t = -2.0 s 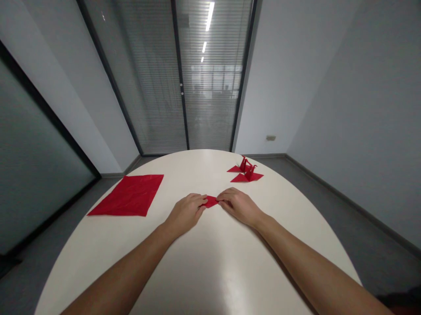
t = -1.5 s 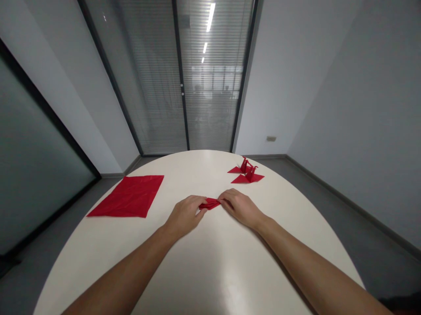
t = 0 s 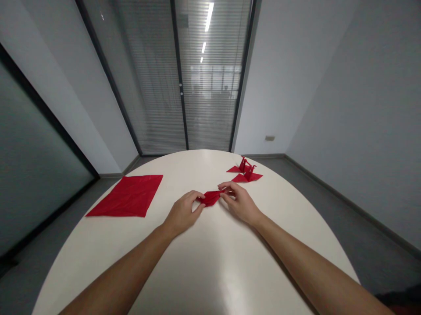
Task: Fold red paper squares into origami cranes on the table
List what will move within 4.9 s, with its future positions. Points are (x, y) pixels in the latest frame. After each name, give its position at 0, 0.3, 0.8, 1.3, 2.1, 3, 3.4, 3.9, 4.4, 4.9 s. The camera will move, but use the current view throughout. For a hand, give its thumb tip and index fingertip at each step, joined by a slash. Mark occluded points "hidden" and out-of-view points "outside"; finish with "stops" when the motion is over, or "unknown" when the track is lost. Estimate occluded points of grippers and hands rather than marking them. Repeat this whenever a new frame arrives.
left hand: (202, 204)/(206, 199) (204, 205)/(204, 192) (207, 204)/(205, 192) (209, 204)/(208, 195) (205, 199)/(208, 195) (213, 206)/(210, 189) (204, 206)/(210, 201) (204, 204)/(209, 204) (208, 203)/(211, 202) (209, 203)/(212, 203)
right hand: (222, 194)/(219, 188) (221, 195)/(218, 188) (215, 202)/(214, 187) (217, 200)/(215, 191) (215, 206)/(208, 201) (212, 206)/(212, 190) (213, 209)/(210, 196) (217, 204)/(216, 202) stops

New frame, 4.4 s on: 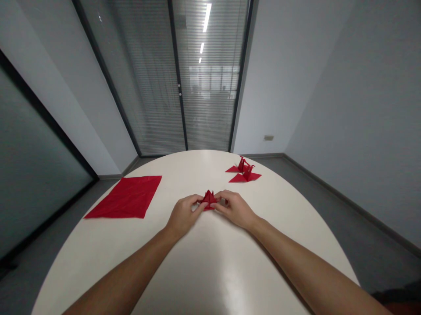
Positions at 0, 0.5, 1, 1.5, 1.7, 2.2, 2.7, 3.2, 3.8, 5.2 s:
red origami paper crane: (209, 200) (209, 202) (210, 211) (211, 212) (211, 212) (211, 211) (212, 212) (211, 214) (211, 214) (209, 199)
left hand: (206, 204)/(208, 203) (206, 204)/(210, 204) (200, 211)/(209, 209) (206, 209)/(209, 208) (205, 208)/(208, 207) (204, 208)/(209, 196) (205, 211)/(212, 210) (203, 213)/(212, 207) (206, 212)/(212, 209) (204, 205)/(208, 205)
right hand: (212, 205)/(211, 204) (211, 204)/(211, 204) (220, 210)/(209, 208) (216, 207)/(210, 206) (215, 205)/(211, 203) (216, 206)/(211, 206) (219, 209)/(209, 206) (219, 214)/(208, 206) (218, 209)/(210, 205) (215, 206)/(213, 207)

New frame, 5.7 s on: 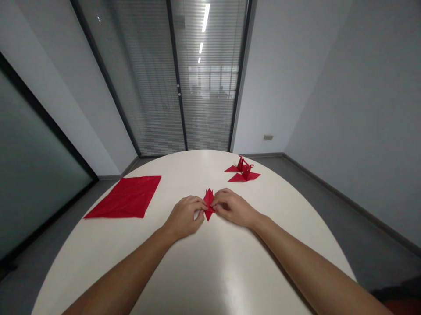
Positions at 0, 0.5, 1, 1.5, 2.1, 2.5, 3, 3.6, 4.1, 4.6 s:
left hand: (200, 211)/(209, 211) (205, 209)/(208, 212) (204, 205)/(205, 206) (199, 208)/(205, 208) (204, 211)/(203, 200) (205, 210)/(204, 187) (203, 206)/(205, 193) (202, 207)/(206, 203) (200, 200)/(201, 200) (204, 199)/(199, 196)
right hand: (217, 207)/(211, 209) (215, 203)/(212, 191) (214, 205)/(212, 206) (217, 207)/(210, 208) (212, 212)/(210, 203) (213, 210)/(211, 203) (212, 203)/(212, 199) (212, 204)/(215, 201) (215, 205)/(210, 200) (216, 200)/(214, 200)

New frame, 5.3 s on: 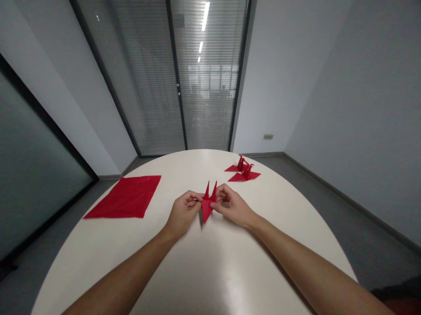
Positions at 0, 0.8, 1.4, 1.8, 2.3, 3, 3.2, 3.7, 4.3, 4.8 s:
left hand: (204, 202)/(201, 201) (204, 200)/(204, 196) (205, 203)/(206, 206) (206, 207)/(207, 209) (205, 207)/(204, 209) (201, 206)/(202, 207) (201, 206)/(202, 207) (200, 204)/(202, 205) (200, 201)/(202, 196) (200, 201)/(202, 196)
right hand: (211, 204)/(216, 198) (211, 201)/(209, 201) (212, 203)/(211, 204) (211, 208)/(211, 207) (215, 207)/(212, 206) (220, 203)/(216, 203) (220, 203)/(216, 203) (221, 202)/(216, 202) (220, 199)/(216, 199) (219, 200)/(212, 198)

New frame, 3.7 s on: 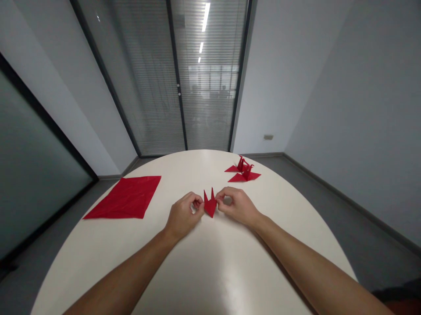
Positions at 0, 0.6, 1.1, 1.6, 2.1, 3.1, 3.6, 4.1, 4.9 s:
left hand: (200, 205)/(202, 206) (200, 202)/(203, 197) (200, 202)/(202, 197) (203, 203)/(202, 195) (202, 204)/(204, 202) (201, 203)/(201, 200) (200, 203)/(202, 200) stops
right hand: (221, 202)/(217, 202) (221, 199)/(216, 199) (219, 201)/(213, 199) (212, 207)/(210, 197) (213, 205)/(212, 202) (218, 197)/(212, 192) stops

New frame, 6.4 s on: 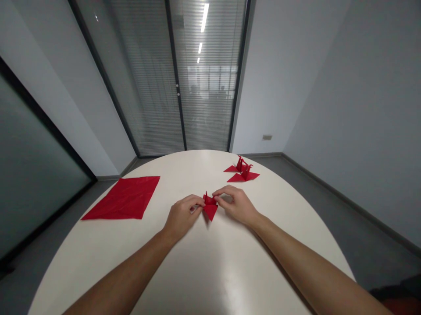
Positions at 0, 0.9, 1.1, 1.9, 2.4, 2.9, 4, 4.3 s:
red origami paper crane: (210, 207) (211, 208) (211, 208) (209, 209) (211, 207) (212, 204) (215, 204) (220, 200)
left hand: (199, 208)/(205, 208) (202, 199)/(211, 190) (202, 200)/(208, 194) (201, 201)/(205, 201) (202, 203)/(202, 195) (200, 205)/(201, 195) (201, 205)/(205, 203) (198, 202)/(201, 199)
right hand: (216, 198)/(212, 198) (216, 198)/(213, 198) (216, 199)/(213, 199) (215, 201)/(211, 199) (217, 197)/(213, 192) (219, 194)/(213, 188) (225, 200)/(214, 196) (226, 191)/(221, 189)

